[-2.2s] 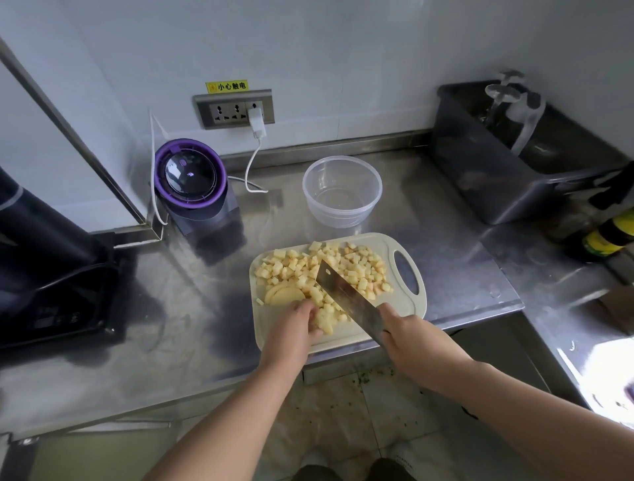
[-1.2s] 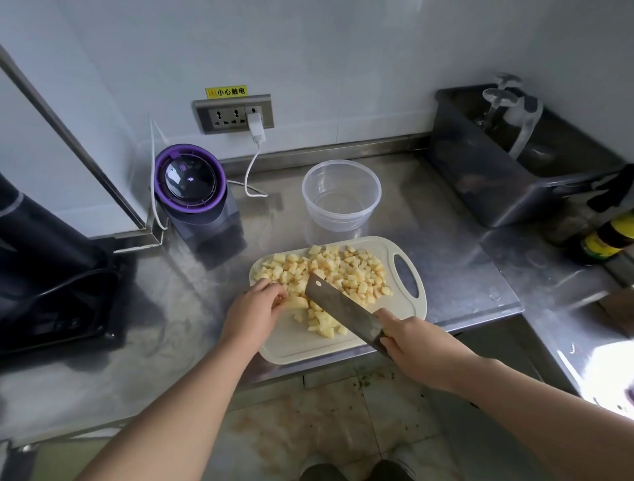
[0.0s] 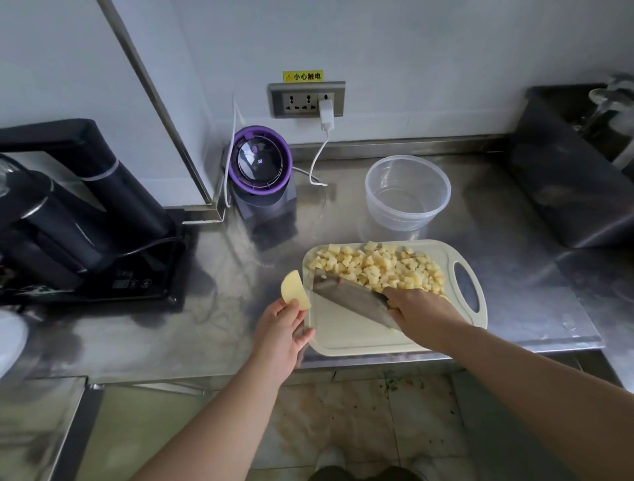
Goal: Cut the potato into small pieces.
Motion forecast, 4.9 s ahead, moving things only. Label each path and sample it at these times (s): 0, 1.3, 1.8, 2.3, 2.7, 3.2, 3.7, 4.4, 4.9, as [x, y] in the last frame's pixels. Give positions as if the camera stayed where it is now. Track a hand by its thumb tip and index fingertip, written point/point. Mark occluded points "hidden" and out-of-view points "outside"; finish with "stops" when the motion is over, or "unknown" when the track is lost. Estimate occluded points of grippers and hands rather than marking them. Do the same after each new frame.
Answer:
cleaver with black handle: [361, 300] [353, 321] [351, 319] [348, 317] [344, 320] [342, 319] [344, 315] [339, 325] [338, 323]
stack of potato slices: [295, 291] [335, 328] [338, 325] [341, 326] [339, 326] [337, 327] [335, 325] [336, 327] [339, 321]
left hand: [297, 303]/[295, 297] [334, 332]/[329, 316] [329, 356]/[329, 348] [311, 361]/[327, 341] [313, 359]/[329, 341] [314, 359]/[329, 342] [313, 352]/[328, 342] [320, 347]/[327, 339] [313, 353]/[322, 345]
right hand: [389, 301]/[385, 302] [400, 343]/[375, 323] [386, 347]/[372, 327] [399, 346]/[367, 316] [401, 350]/[370, 322] [395, 350]/[367, 323] [398, 347]/[368, 323] [388, 357]/[362, 329] [385, 355]/[363, 332]

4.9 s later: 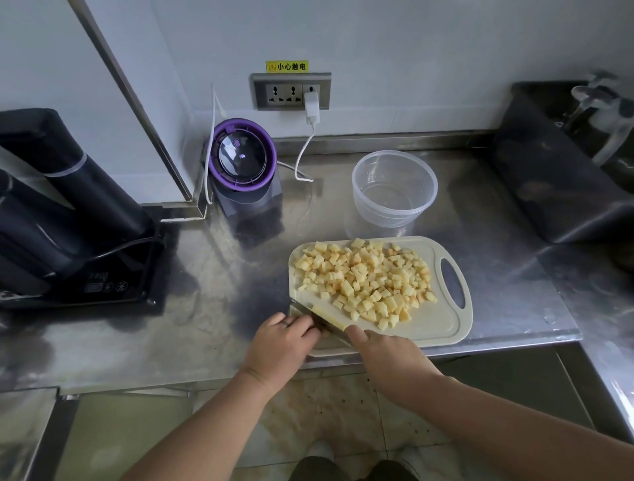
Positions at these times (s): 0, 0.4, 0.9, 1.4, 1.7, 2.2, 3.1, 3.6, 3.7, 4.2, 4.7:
cleaver with black handle: [326, 323] [353, 288] [367, 292] [361, 296] [358, 315] [367, 330] [354, 319] [340, 329] [339, 328] [349, 329] [342, 334]
stack of potato slices: [326, 320] [325, 317] [328, 323] [331, 325] [330, 328] [326, 331] [322, 323] [321, 326] [320, 326] [319, 325] [315, 331]
left hand: [300, 353]/[309, 346] [313, 354]/[315, 327] [323, 326]/[337, 303] [328, 331]/[329, 305] [335, 337]/[317, 312] [330, 341]/[315, 315] [328, 332]/[309, 308] [325, 327]/[315, 313] [325, 326]/[314, 312] [325, 326]/[314, 310] [317, 334]/[309, 313]
right hand: [373, 355]/[350, 331] [388, 317]/[378, 302] [400, 320]/[393, 308] [392, 322]/[386, 307] [398, 347]/[383, 322] [418, 369]/[392, 343] [406, 360]/[379, 333] [398, 373]/[368, 346] [394, 374]/[366, 343] [390, 370]/[370, 337] [395, 374]/[369, 350]

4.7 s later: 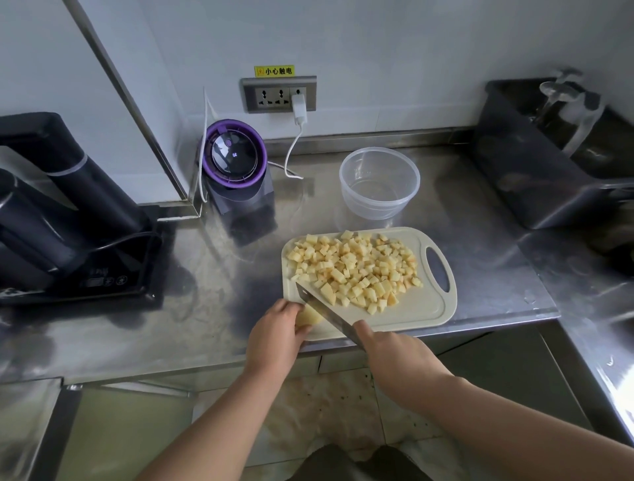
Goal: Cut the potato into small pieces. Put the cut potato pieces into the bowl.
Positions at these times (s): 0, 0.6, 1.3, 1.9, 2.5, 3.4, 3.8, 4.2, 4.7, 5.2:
cleaver with black handle: [332, 316] [326, 322] [344, 308] [324, 325] [323, 326] [367, 283] [395, 281] [459, 246] [442, 253] [444, 255]
left hand: [309, 319]/[302, 301] [306, 321]/[302, 313] [312, 316]/[301, 301] [303, 324]/[291, 318] [304, 324]/[296, 317] [287, 262]/[294, 256] [363, 255]/[368, 243] [356, 256]/[362, 243] [338, 266]/[342, 254] [305, 248]/[311, 239]
right hand: [383, 351]/[358, 330] [373, 356]/[349, 329] [376, 331]/[367, 320] [378, 352]/[353, 335] [371, 357]/[348, 335] [440, 315]/[414, 288] [448, 302]/[428, 280] [479, 265]/[478, 251] [468, 275]/[462, 260] [390, 200]/[396, 211]

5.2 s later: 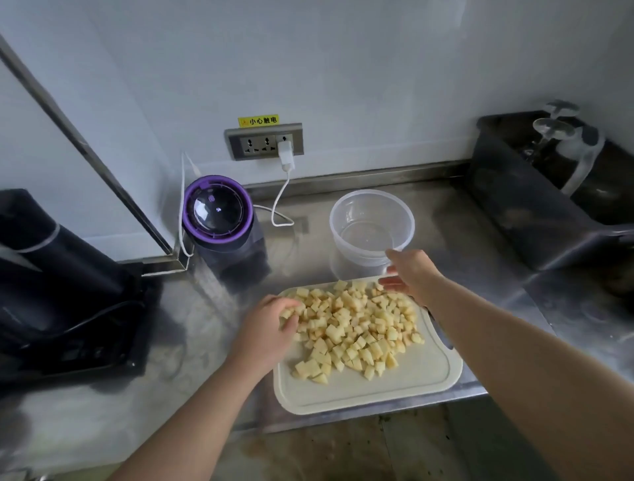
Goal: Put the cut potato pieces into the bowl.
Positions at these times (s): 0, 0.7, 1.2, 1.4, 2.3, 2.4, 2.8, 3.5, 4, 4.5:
handful of diced potato: hidden [339, 303] [338, 305] [339, 304] [348, 258] [357, 225] [355, 235] stops
left hand: [293, 311]/[300, 298] [325, 289]/[318, 278] [330, 290]/[335, 297] [328, 283]/[334, 289] [332, 239]/[344, 238] [343, 207]/[357, 207] [342, 205]/[352, 208] [331, 199]/[336, 192] [329, 278]/[325, 269] [351, 296]/[353, 285]
right hand: [384, 249]/[392, 258] [338, 307]/[342, 275] [341, 292]/[333, 288] [342, 288]/[332, 287] [344, 239]/[334, 244] [355, 207]/[347, 215] [369, 200]/[357, 211] [357, 231]/[342, 223] [388, 282]/[381, 274] [365, 306]/[365, 284]

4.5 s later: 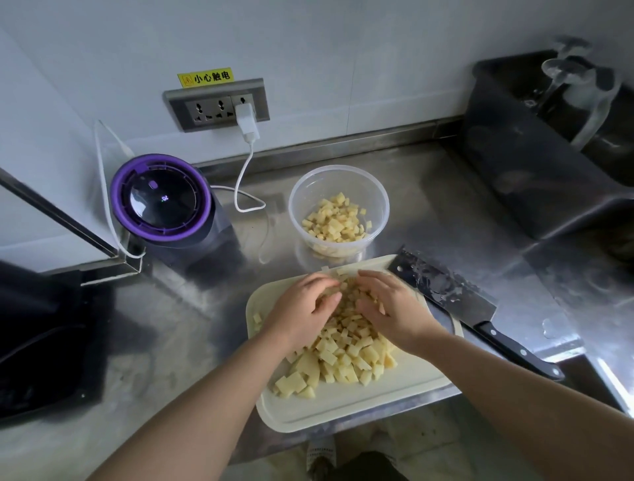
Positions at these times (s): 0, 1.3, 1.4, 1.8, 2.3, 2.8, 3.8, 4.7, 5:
handful of diced potato: [346, 300] [350, 303] [350, 301] [345, 293] [352, 243] [339, 215] stops
left hand: [338, 291]/[339, 275] [347, 279]/[351, 282] [340, 275]/[349, 278] [340, 270]/[356, 276] [341, 219]/[362, 222] [318, 174]/[330, 174] [311, 153]/[321, 147] [341, 284]/[325, 255] [341, 294]/[343, 273]
right hand: [355, 300]/[352, 273] [348, 289]/[348, 275] [347, 285]/[342, 273] [350, 266]/[342, 266] [361, 214]/[347, 223] [357, 177]/[345, 182] [343, 175]/[331, 169] [405, 301]/[392, 263] [367, 292]/[361, 264]

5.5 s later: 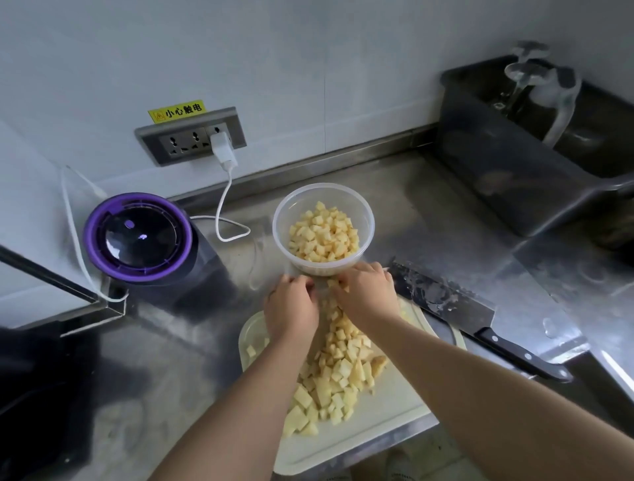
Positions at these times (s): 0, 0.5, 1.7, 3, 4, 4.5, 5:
cleaver with black handle: [446, 301] [446, 301] [462, 273] [523, 341] [523, 341] hidden hidden
cream plastic cutting board: [349, 372] [349, 372] [349, 372] [380, 275] [446, 179] [427, 224] [393, 251]
clear plastic bowl: [323, 228] [323, 228] [323, 228] [323, 228] [319, 231] [352, 334] [352, 348]
pile of diced potato: [335, 365] [335, 365] [335, 365] [355, 271] [415, 172] [405, 225] [378, 253]
handful of diced potato: [323, 235] [323, 235] [323, 235] hidden [316, 238] [352, 339] [345, 361]
left hand: [309, 285]/[308, 278] [313, 281]/[314, 280] [319, 307]/[329, 296] [252, 253]/[262, 241] [310, 260]/[317, 254] [361, 384]/[366, 376] [309, 263]/[305, 232]
right hand: [335, 278]/[339, 277] [327, 278]/[332, 286] [459, 290]/[455, 287] [502, 256]/[483, 259] [468, 233]/[469, 202] [465, 278]/[464, 245] [449, 282]/[442, 256]

